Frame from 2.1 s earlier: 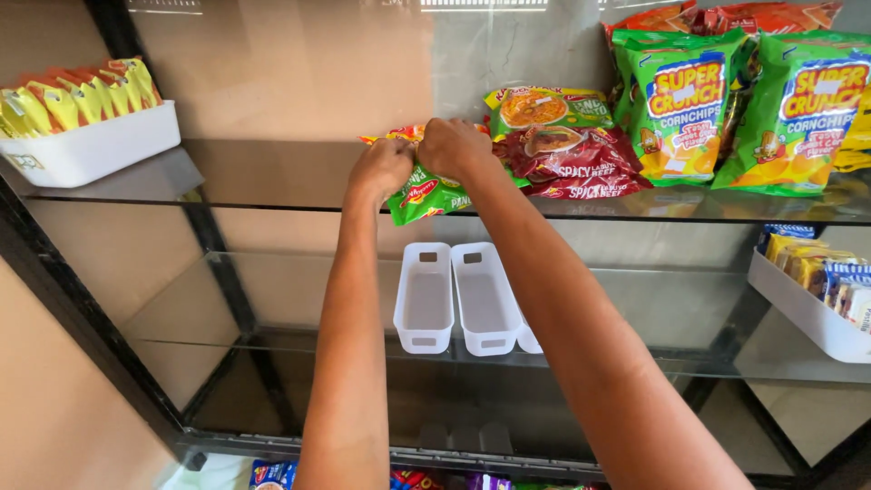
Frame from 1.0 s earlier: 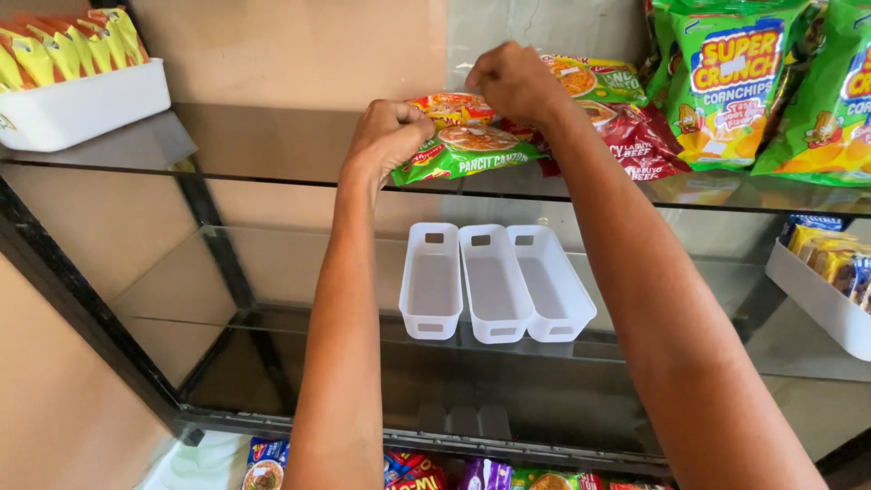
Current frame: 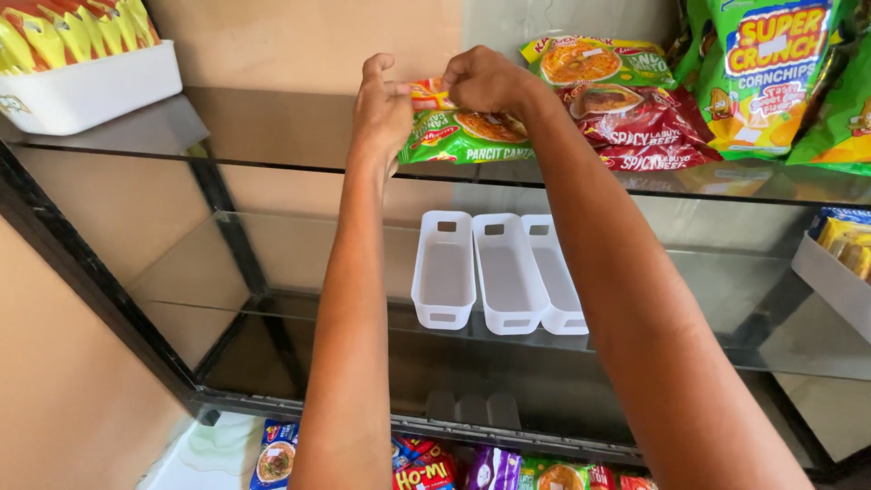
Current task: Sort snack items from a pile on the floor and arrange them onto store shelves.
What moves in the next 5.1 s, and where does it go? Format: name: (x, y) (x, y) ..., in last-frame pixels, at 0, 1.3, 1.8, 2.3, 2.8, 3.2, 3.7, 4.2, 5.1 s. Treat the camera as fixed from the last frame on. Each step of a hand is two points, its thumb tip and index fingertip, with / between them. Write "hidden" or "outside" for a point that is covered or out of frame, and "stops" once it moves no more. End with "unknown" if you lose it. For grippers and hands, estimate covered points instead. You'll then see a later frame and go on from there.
orange-red noodle pack: (435, 95) (444, 95) (475, 92) (475, 92) (475, 92) (475, 92) (475, 92) hidden hidden
left hand: (401, 100)/(394, 59) (422, 91)/(421, 86) (398, 43)/(412, 68) (453, 108)/(446, 93) (468, 132)/(458, 111) (474, 143)/(463, 117) (487, 171)/(469, 129) (487, 283)/(471, 237) (463, 479)/(455, 483)
right hand: (450, 104)/(446, 95) (452, 75)/(471, 90) (424, 114)/(428, 102) (458, 130)/(465, 94) (464, 134)/(475, 112) (470, 141)/(480, 110) (473, 159)/(483, 119) (479, 268)/(486, 226) (464, 481)/(457, 464)

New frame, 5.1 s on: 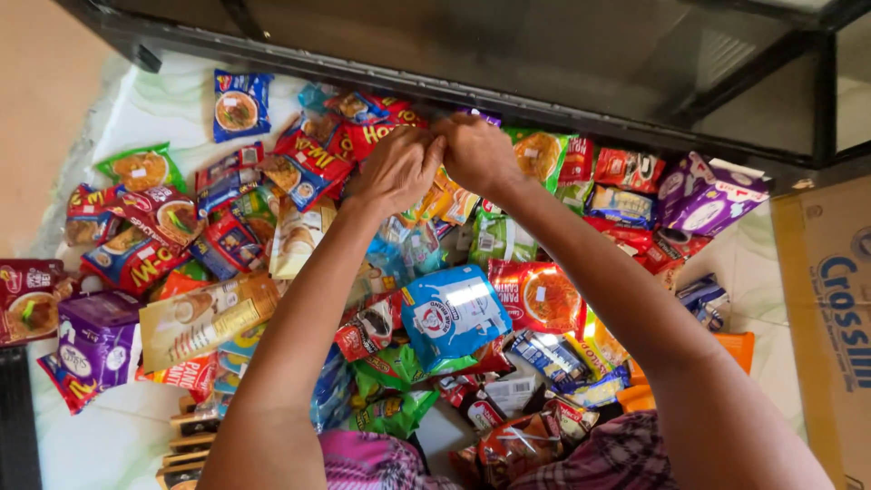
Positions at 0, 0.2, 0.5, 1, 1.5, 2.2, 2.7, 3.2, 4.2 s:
red and blue Ho-Mi noodle pack: (386, 140) (386, 140) (386, 140) (385, 135) (390, 141) (427, 143) (438, 143) (436, 140) (446, 140)
orange Tang sachet bundle: (442, 200) (442, 200) (428, 215) (455, 237) (461, 226) stops
left hand: (441, 139)/(433, 149) (437, 172)/(418, 195) (412, 224)/(422, 164) (421, 179)/(420, 174) (384, 139)/(342, 123) (398, 118)/(397, 143) (395, 112)/(401, 137) (400, 128)/(406, 129) (394, 118)/(399, 131)
right hand: (442, 142)/(436, 127) (440, 180)/(427, 164) (433, 212)/(424, 151) (445, 218)/(450, 219) (450, 180)/(440, 168) (465, 115)/(459, 125) (480, 112)/(480, 139) (489, 123)/(485, 129) (495, 109)/(490, 130)

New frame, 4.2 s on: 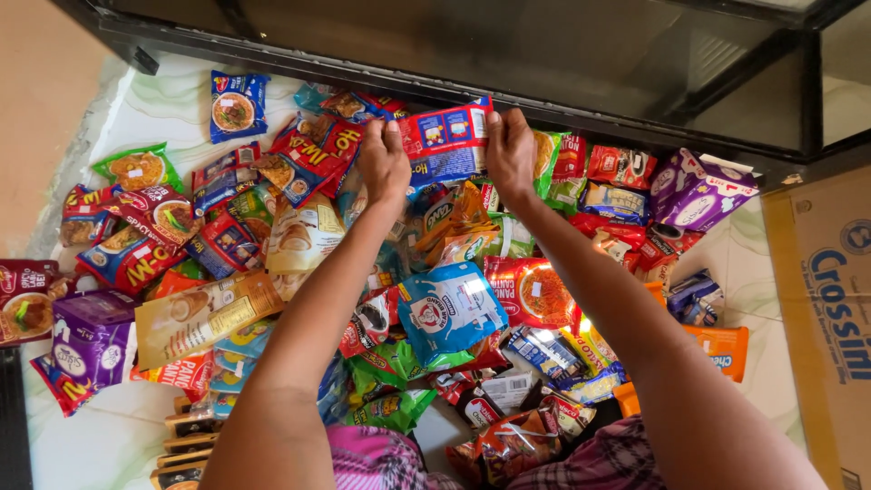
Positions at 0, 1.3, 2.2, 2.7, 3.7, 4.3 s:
red and blue Ho-Mi noodle pack: (445, 143) (468, 100) outside hidden outside outside
left hand: (394, 121)/(399, 134) (453, 124)/(452, 77) unknown
right hand: (492, 112)/(488, 133) (499, 119)/(472, 80) unknown

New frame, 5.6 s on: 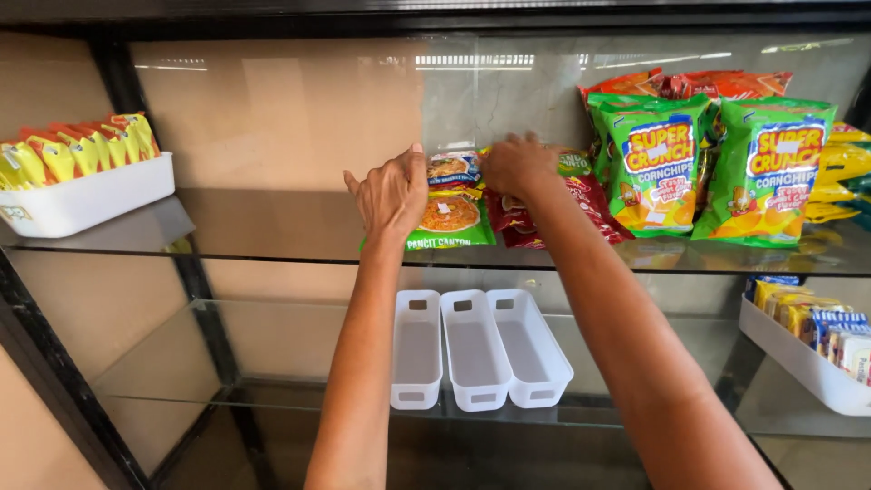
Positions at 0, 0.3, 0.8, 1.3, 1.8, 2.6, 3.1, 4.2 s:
red and blue Ho-Mi noodle pack: (446, 170) (445, 163) (434, 150) (433, 153) (428, 158) (425, 156) hidden hidden
left hand: (413, 146)/(419, 158) (421, 149)/(423, 156) (438, 161)/(424, 151) (438, 163)/(422, 153) (435, 157)/(424, 152) (432, 165)/(412, 161) (447, 194)/(432, 156) outside/(470, 436)
right hand: (478, 164)/(493, 168) (469, 175)/(477, 167) (468, 168)/(469, 154) (461, 172)/(455, 161) (459, 170)/(459, 164) (446, 164)/(449, 161) (449, 158)/(448, 126) (484, 469)/(475, 428)

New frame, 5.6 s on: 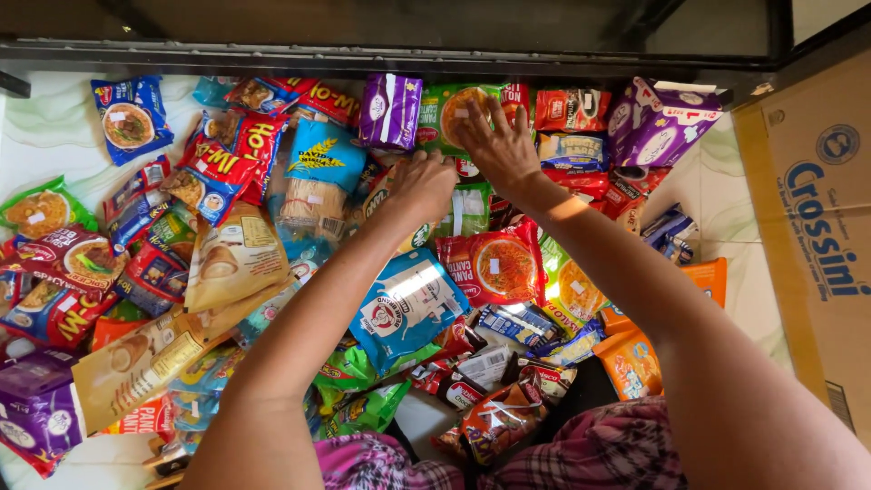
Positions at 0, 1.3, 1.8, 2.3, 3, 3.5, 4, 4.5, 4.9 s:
green Pancit Canton noodle pack: (457, 117) (451, 157) (436, 143) (447, 131) (444, 134) (425, 135) (422, 128) (413, 124) (419, 114)
orange Tang sachet bundle: (397, 207) (419, 255) stops
left hand: (424, 201)/(436, 192) (439, 127)/(431, 128) (383, 97)/(388, 126) (408, 104)/(415, 113) (389, 101)/(391, 108) (360, 94)/(358, 119) (340, 81)/(345, 106) (333, 77)/(338, 99) (337, 79)/(338, 91)
right hand: (489, 156)/(460, 121) (499, 89)/(502, 117) (503, 102)/(490, 122) (496, 109)/(460, 111) (502, 78)/(477, 98) (478, 83)/(488, 99) (483, 75)/(480, 90) (470, 87)/(474, 90) (481, 51)/(490, 50)

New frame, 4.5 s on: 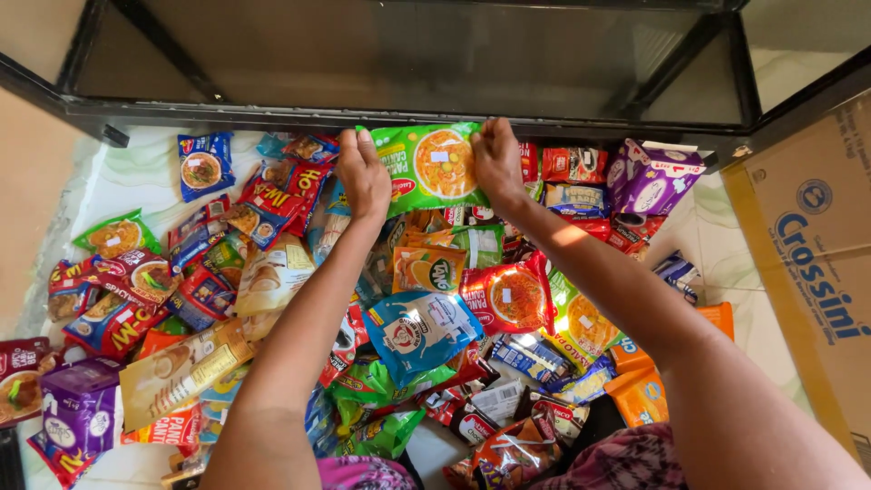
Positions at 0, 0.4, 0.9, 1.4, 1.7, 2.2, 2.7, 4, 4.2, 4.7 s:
green Pancit Canton noodle pack: (426, 166) (431, 157) (426, 145) (402, 104) (387, 36) outside outside outside outside outside
left hand: (362, 127)/(365, 145) (366, 128)/(366, 139) (353, 121)/(344, 117) (392, 123)/(360, 87) (381, 89)/(360, 35) (366, 34)/outside outside outside outside outside
right hand: (474, 136)/(477, 139) (482, 107)/(489, 106) (482, 98)/(488, 88) (434, 143)/(448, 80) (423, 108)/(435, 26) (417, 61)/outside outside unknown

